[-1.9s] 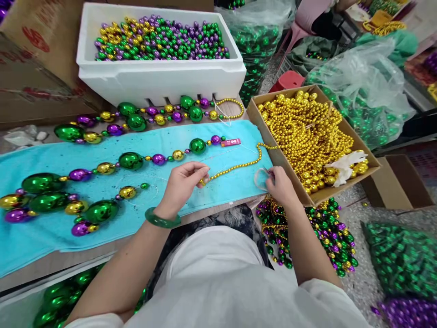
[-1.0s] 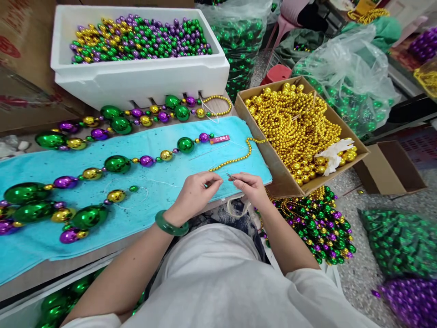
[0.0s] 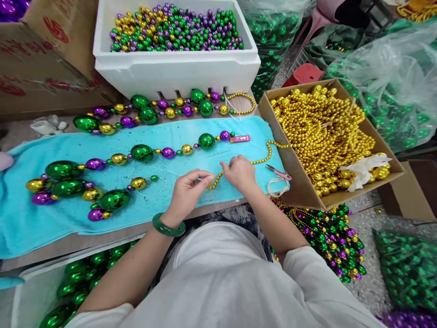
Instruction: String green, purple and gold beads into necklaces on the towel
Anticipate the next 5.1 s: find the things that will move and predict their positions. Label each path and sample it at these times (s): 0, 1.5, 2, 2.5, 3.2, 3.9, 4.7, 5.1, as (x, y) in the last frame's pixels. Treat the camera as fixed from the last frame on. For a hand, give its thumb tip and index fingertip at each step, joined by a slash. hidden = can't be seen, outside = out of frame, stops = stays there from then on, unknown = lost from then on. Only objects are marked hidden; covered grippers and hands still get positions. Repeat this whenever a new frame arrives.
small gold bead strand: (259, 161) (240, 163) (239, 165) (257, 158) (244, 163) (249, 162) stops
left hand: (213, 178)/(213, 179) (213, 182)/(213, 181) (182, 179)/(184, 179) (209, 180)/(210, 183) (210, 171)/(211, 173) (214, 176)/(216, 177) (213, 173)/(214, 176) (212, 172)/(212, 173)
right hand: (222, 163)/(229, 167) (242, 174)/(243, 177) (253, 159)/(254, 160) (226, 166)/(227, 167) (206, 174)/(209, 162) (213, 168)/(216, 170) (213, 163)/(217, 165) (217, 161)/(219, 163)

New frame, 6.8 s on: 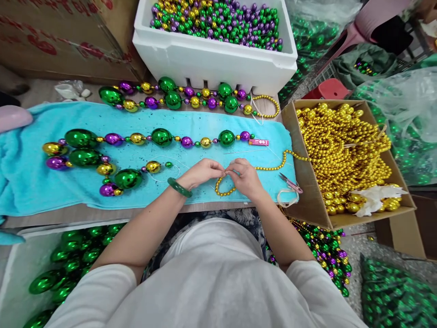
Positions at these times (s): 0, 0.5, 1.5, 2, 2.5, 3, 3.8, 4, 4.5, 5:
left hand: (227, 175)/(225, 177) (228, 170)/(227, 171) (230, 173)/(228, 174) (227, 170)/(225, 173) (223, 168)/(224, 171) (218, 170)/(221, 173) (221, 168)/(223, 172) stops
right hand: (228, 170)/(225, 174) (229, 170)/(229, 172) (230, 168)/(227, 173) (228, 170)/(223, 173) (226, 168)/(223, 172) (226, 171)/(223, 173) (228, 168)/(226, 172) (228, 168)/(225, 170) (225, 165)/(227, 169) (232, 162)/(232, 155)

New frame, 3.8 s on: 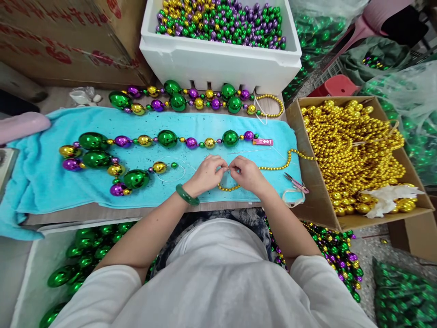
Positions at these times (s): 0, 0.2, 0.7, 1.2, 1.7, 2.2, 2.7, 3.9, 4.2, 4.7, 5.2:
small gold bead strand: (266, 169) (267, 168) (267, 168) (270, 169) (275, 169) (272, 168) (268, 168) stops
left hand: (225, 168)/(227, 172) (225, 166)/(225, 170) (227, 166)/(226, 170) (226, 166)/(226, 169) (228, 166)/(226, 169) (232, 168)/(229, 170) (232, 163)/(233, 164) (230, 166)/(230, 167) (227, 164)/(228, 166) stops
right hand: (231, 168)/(229, 172) (232, 168)/(228, 170) (229, 165)/(231, 169) (235, 162)/(235, 155) (245, 157)/(244, 152) (237, 162)/(238, 165) (233, 168)/(228, 171) (231, 166)/(232, 168) (232, 166)/(231, 168) (228, 164)/(228, 168) (232, 164)/(224, 160)

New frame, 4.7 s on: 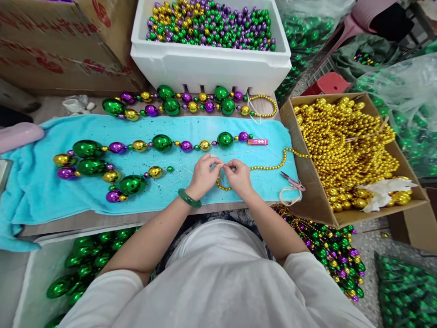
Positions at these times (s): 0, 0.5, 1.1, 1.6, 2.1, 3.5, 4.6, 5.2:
right hand: (224, 166)/(224, 169) (228, 166)/(219, 162) (230, 166)/(226, 162) (227, 166)/(226, 168) (228, 168)/(226, 170) (225, 164)/(221, 166) (230, 160)/(228, 157) (240, 152)/(241, 153)

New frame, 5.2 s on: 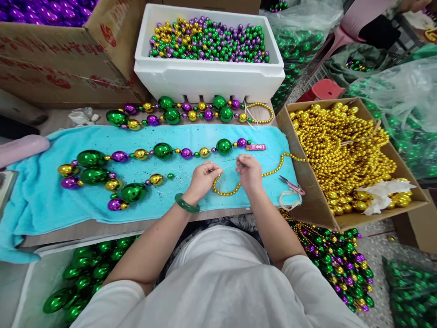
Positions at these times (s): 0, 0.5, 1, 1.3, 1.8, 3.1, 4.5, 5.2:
small gold bead strand: (264, 175) (261, 176) (260, 176) (242, 183) (240, 184) (247, 174) (227, 171) (214, 171)
left hand: (222, 170)/(222, 174) (222, 171)/(220, 173) (223, 172)/(220, 175) (220, 173)/(217, 176) (205, 165)/(200, 164) (198, 171)/(201, 171) (258, 172)/(259, 177) (260, 164)/(260, 169)
right hand: (239, 158)/(240, 159) (229, 169)/(226, 170) (227, 168)/(227, 167) (243, 154)/(241, 156) (252, 181)/(242, 176) (269, 173)/(264, 168) (278, 160)/(277, 162) (268, 162)/(268, 164)

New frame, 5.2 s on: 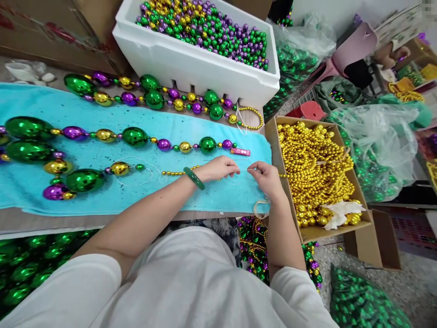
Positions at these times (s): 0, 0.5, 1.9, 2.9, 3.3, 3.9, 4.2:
small gold bead strand: (191, 169) (194, 167) (226, 177) (218, 181) stops
left hand: (240, 170)/(240, 175) (238, 171)/(240, 175) (173, 166)/(182, 165) (145, 187)/(151, 189) (143, 177)/(148, 179) (151, 179)/(156, 178) (148, 180)/(152, 178)
right hand: (249, 169)/(249, 171) (246, 173)/(243, 163) (247, 176)/(248, 178) (245, 179)/(247, 181) stops

